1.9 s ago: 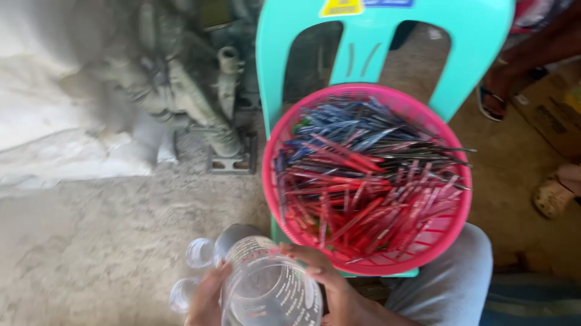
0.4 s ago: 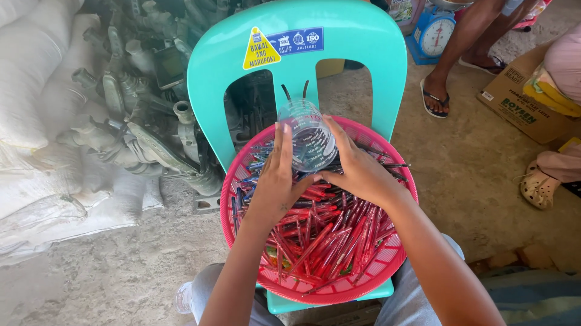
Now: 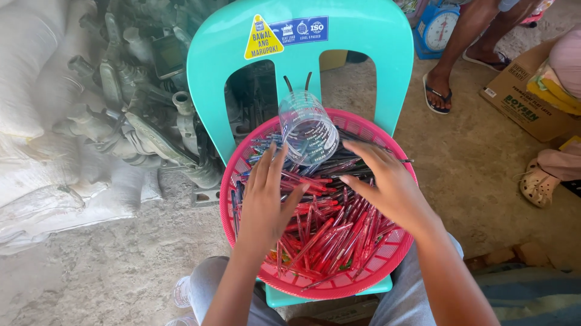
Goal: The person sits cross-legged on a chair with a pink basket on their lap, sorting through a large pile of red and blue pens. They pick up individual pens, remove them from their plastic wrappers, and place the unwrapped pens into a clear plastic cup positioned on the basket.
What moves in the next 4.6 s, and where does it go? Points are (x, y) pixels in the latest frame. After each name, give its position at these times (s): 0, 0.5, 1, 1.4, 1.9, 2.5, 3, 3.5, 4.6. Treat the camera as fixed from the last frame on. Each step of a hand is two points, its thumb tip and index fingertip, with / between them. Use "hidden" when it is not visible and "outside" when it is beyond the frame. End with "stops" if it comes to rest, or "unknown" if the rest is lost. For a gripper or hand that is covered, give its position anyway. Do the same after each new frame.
red pen: hidden hidden (331, 258) (338, 178) (310, 149) (305, 151) (305, 151) (305, 151) hidden
red pen: hidden hidden hidden hidden hidden hidden (325, 249) (329, 158) hidden
left hand: (305, 187)/(282, 149) (328, 248)/(323, 234) (289, 219)/(289, 213) (328, 185)/(325, 163) (317, 189)/(314, 159) (335, 248)/(332, 234) (307, 240)/(299, 226) (333, 187)/(330, 168) (314, 175)/(309, 149)
right hand: (342, 184)/(348, 140) (340, 248)/(339, 232) (349, 276)/(359, 262) (351, 191)/(356, 177) (327, 176)/(325, 164) (347, 242)/(347, 234) (350, 273)/(360, 256) (347, 183)/(350, 171) (324, 176)/(317, 159)

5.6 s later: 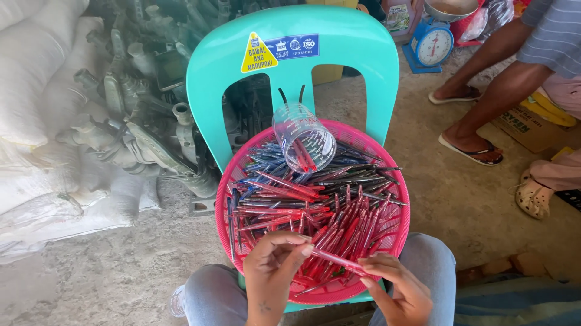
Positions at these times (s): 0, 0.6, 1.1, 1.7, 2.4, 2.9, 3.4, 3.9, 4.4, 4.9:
red pen: (338, 261) (326, 178) (310, 162) hidden hidden hidden hidden hidden hidden hidden
red pen: hidden hidden hidden hidden (334, 245) (307, 181) (303, 162) hidden hidden hidden
left hand: (309, 249)/(304, 239) (331, 215)/(337, 185) (315, 196)/(319, 166) (304, 263)/(292, 250) (320, 246)/(314, 234) (305, 202)/(307, 183) (303, 192)/(299, 169) (302, 209)/(296, 192) (304, 229)/(301, 213) (277, 217)/(280, 208)
right hand: (364, 277)/(368, 265) (343, 211)/(346, 200) (327, 187)/(326, 176) (344, 236)/(342, 226) (349, 260)/(354, 246) (320, 210)/(317, 199) (313, 193)/(306, 179) (325, 206)/(319, 193) (316, 239)/(312, 221) (337, 250)/(346, 237)

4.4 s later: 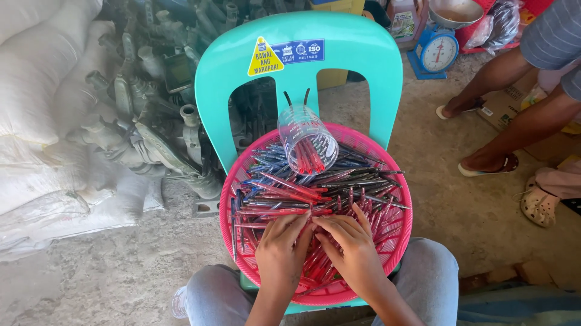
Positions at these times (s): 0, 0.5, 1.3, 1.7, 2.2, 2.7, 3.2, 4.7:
red pen: hidden (320, 230) (336, 174) (326, 160) hidden hidden hidden hidden
red pen: hidden hidden hidden hidden hidden (308, 227) (326, 195) hidden
left hand: (310, 226)/(307, 210) (283, 212)/(286, 204) (337, 202)/(331, 160) (332, 195)/(326, 164) (315, 224)/(308, 216) (297, 217)/(293, 208) (334, 210)/(334, 189) (304, 234)/(301, 213)
right hand: (321, 236)/(317, 218) (342, 247)/(352, 233) (345, 191)/(348, 174) (336, 181)/(337, 164) (334, 224)/(333, 214) (323, 254)/(330, 235) (340, 226)/(350, 219) unknown

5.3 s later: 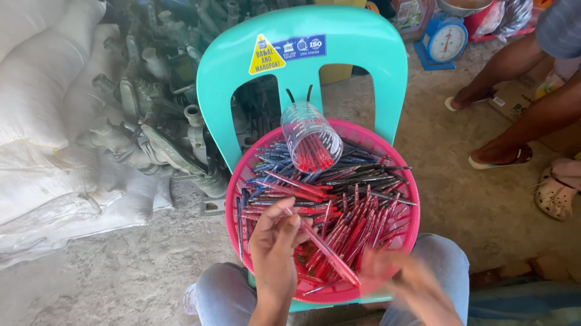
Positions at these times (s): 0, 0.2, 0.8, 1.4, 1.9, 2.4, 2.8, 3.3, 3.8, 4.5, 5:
red pen: (322, 246) (337, 221) (341, 165) (329, 157) hidden hidden hidden hidden hidden hidden hidden
red pen: hidden hidden hidden hidden hidden hidden (312, 209) (308, 174) hidden hidden hidden
red pen: hidden hidden hidden hidden hidden hidden hidden hidden hidden (291, 214) (325, 191)
left hand: (295, 218)/(292, 201) (300, 197)/(300, 182) (342, 197)/(338, 169) (342, 205)/(328, 166) (323, 220)/(316, 200) (314, 217)/(308, 202) (299, 186)/(292, 177) (297, 186)/(302, 171) (281, 229)/(271, 216) (257, 208)/(255, 192) (316, 201)/(310, 180)
right hand: (356, 295)/(366, 250) (371, 243)/(376, 227) (347, 187)/(357, 181) (345, 183)/(351, 173) (338, 224)/(341, 217) (326, 232)/(334, 211) (314, 244)/(322, 226) (312, 189)/(312, 165) (318, 207)/(315, 197) (316, 233)/(316, 216) (327, 204)/(333, 189)

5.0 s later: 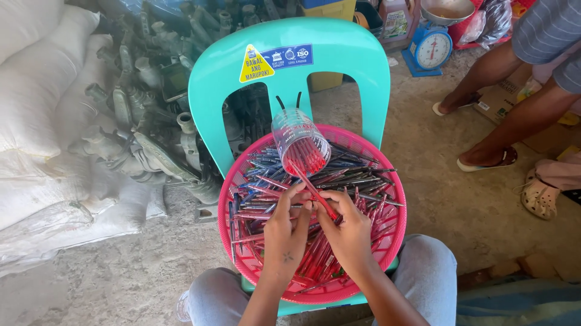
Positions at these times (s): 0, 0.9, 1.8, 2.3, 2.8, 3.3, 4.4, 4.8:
red pen: hidden hidden (298, 216) (339, 177) (324, 167) hidden hidden hidden
left hand: (308, 203)/(302, 183) (288, 232)/(278, 217) (263, 201)/(255, 187) (324, 180)/(319, 158) (328, 200)/(315, 160) (316, 191)/(317, 171) (305, 186)/(303, 167) (339, 206)/(328, 169)
right hand: (318, 206)/(324, 191) (315, 202)/(316, 188) (313, 230)/(318, 212) (348, 187)/(357, 181) (338, 189)/(339, 176) (356, 183)/(355, 177) (372, 193)/(374, 185) (351, 191)/(353, 183)

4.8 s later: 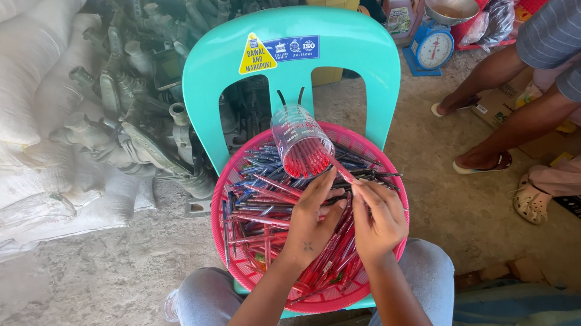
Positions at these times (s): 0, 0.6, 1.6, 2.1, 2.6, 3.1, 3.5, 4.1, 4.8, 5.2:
red pen: hidden hidden hidden hidden hidden hidden hidden (323, 209) (325, 181) (311, 168)
left hand: (343, 203)/(333, 165) (330, 197)/(322, 158) (326, 165)/(328, 149) (326, 167)/(329, 151) (318, 176)/(324, 157) (314, 172)/(319, 146) (317, 193)/(323, 179) (317, 214)/(321, 198) (305, 199)/(302, 175) (307, 206)/(306, 175)
right hand: (356, 188)/(360, 181) (335, 183)/(336, 172) (344, 155)/(350, 145) (345, 158)/(345, 144) (342, 165)/(338, 148) (342, 162)/(340, 149) (367, 165)/(363, 159) (324, 218)/(327, 199) (340, 183)/(352, 176) (317, 187)/(315, 175)

